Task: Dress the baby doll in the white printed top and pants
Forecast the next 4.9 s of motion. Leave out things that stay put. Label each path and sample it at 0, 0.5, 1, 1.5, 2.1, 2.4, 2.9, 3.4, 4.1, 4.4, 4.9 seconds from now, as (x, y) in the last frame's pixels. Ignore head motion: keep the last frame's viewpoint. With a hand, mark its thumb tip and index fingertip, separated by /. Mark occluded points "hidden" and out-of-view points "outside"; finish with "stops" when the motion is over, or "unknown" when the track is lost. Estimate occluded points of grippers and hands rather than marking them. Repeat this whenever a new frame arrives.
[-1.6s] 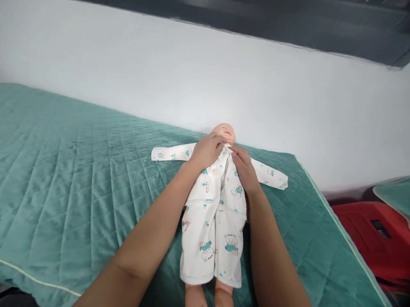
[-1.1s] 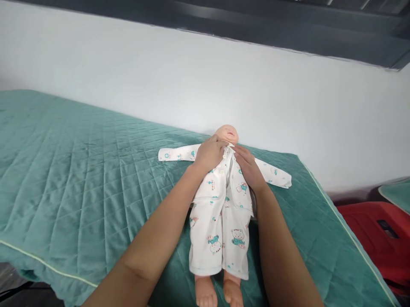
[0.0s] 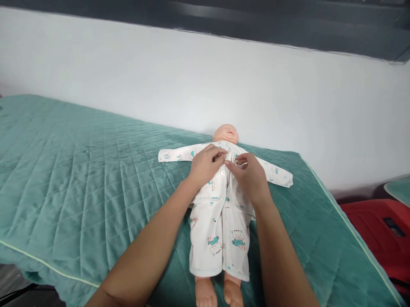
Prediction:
left hand: (223, 155)/(227, 155) (229, 154)/(227, 156) (232, 157)/(232, 159) (235, 158)/(228, 159) (228, 159)/(233, 156) (227, 157)/(232, 153) (228, 156)/(228, 151) (230, 155)/(228, 151) (231, 156)/(229, 151) (229, 160)/(230, 153) (224, 163)/(229, 154)
right hand: (228, 160)/(236, 159) (234, 159)/(235, 163) (233, 158)/(232, 159) (228, 163)/(230, 158) (228, 166)/(229, 156) (228, 166)/(227, 154) (226, 163)/(226, 157) (225, 162)/(227, 156) (226, 162)/(228, 152) stops

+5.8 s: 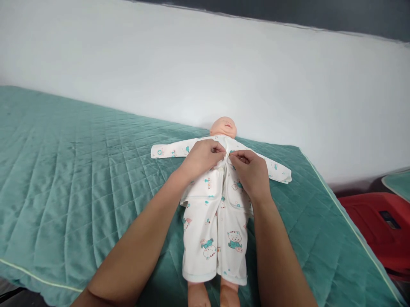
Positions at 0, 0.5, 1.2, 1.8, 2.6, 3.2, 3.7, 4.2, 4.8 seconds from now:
left hand: (224, 155)/(226, 157) (224, 155)/(225, 157) (223, 153)/(224, 154) (226, 149)/(224, 155) (220, 161)/(221, 166) (221, 173)/(221, 174) (222, 171)/(220, 172) (231, 166)/(228, 167) (229, 168)/(227, 167)
right hand: (232, 157)/(230, 157) (230, 156)/(228, 158) (228, 158)/(227, 156) (228, 153)/(232, 156) (223, 169)/(236, 180) (227, 178)/(227, 179) (230, 177)/(230, 179) (232, 164)/(232, 168) (229, 170)/(228, 168)

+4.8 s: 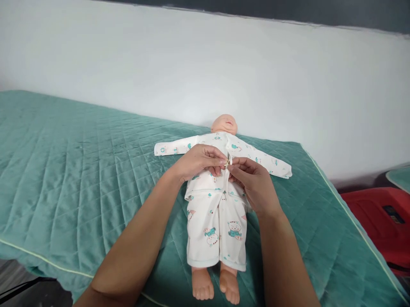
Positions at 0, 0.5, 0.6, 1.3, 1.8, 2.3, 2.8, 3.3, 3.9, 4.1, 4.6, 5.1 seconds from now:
white printed baby top: (225, 165) (225, 166) (225, 165) (226, 154) (224, 165) stops
left hand: (230, 163)/(227, 162) (231, 163)/(223, 162) (231, 164)/(223, 163) (231, 166)/(223, 160) (226, 169)/(226, 161) (224, 162)/(221, 165) (224, 164)/(227, 161) (225, 164)/(220, 169) (223, 160)/(219, 169) (210, 144)/(212, 151) (166, 155)/(172, 140) (172, 175)/(184, 165)
right hand: (229, 164)/(228, 163) (224, 169)/(227, 164) (224, 169)/(226, 163) (220, 172)/(224, 162) (226, 164)/(228, 162) (242, 159)/(243, 158) (240, 159)/(240, 159) (238, 159)/(238, 159) (247, 158)/(246, 157) (252, 158)/(254, 150) (270, 174)/(277, 163) (251, 194)/(255, 175)

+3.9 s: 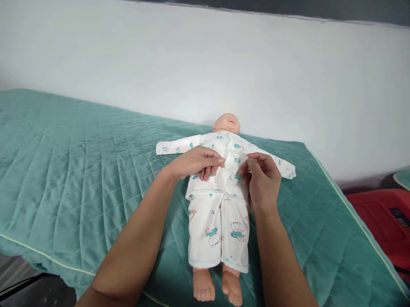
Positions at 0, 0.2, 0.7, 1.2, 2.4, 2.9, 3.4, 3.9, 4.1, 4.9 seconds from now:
white printed baby pants: (218, 230) (218, 230) (218, 230) (218, 230) (217, 225) (216, 225) (220, 241) (221, 225) (224, 228) (221, 234)
left hand: (226, 159)/(222, 169) (212, 144)/(214, 150) (168, 154)/(174, 139) (174, 174)/(186, 165) (203, 261)/(209, 259) (186, 266)/(194, 258) (201, 289)/(212, 284) (217, 256)/(222, 259) (225, 265)/(229, 268) (207, 283)/(211, 269)
right hand: (250, 158)/(249, 157) (256, 158)/(258, 150) (273, 174)/(281, 163) (254, 195)/(259, 175) (216, 265)/(210, 260) (219, 261)/(214, 265) (254, 271)/(248, 257) (244, 265)/(241, 263) (252, 273)/(251, 279) (235, 294)/(236, 272)

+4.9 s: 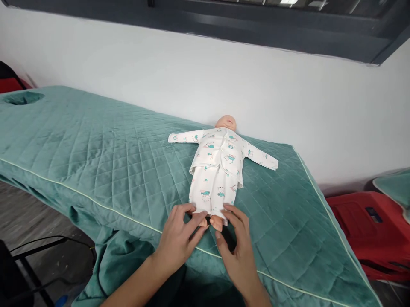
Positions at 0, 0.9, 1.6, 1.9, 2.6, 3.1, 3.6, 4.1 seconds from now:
left hand: (201, 223)/(205, 212) (197, 219)/(202, 195) (198, 222)/(197, 210) (187, 209)/(185, 192) (200, 167)/(203, 166) (197, 164)/(198, 169) (203, 169)/(208, 167) (196, 159)/(205, 158)
right hand: (220, 228)/(221, 212) (209, 217)/(206, 207) (214, 221)/(216, 209) (217, 226)/(216, 224) (225, 165)/(219, 162) (231, 167)/(226, 169) (254, 165)/(248, 173) (250, 165)/(252, 163)

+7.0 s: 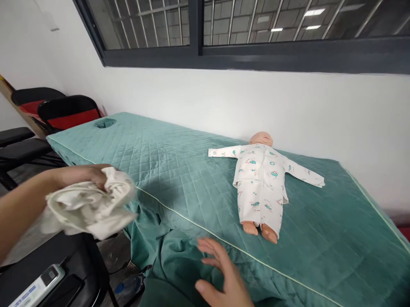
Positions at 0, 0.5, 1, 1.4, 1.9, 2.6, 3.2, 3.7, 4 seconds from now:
cream baby garment: hidden (261, 214) (363, 240) (360, 246) stops

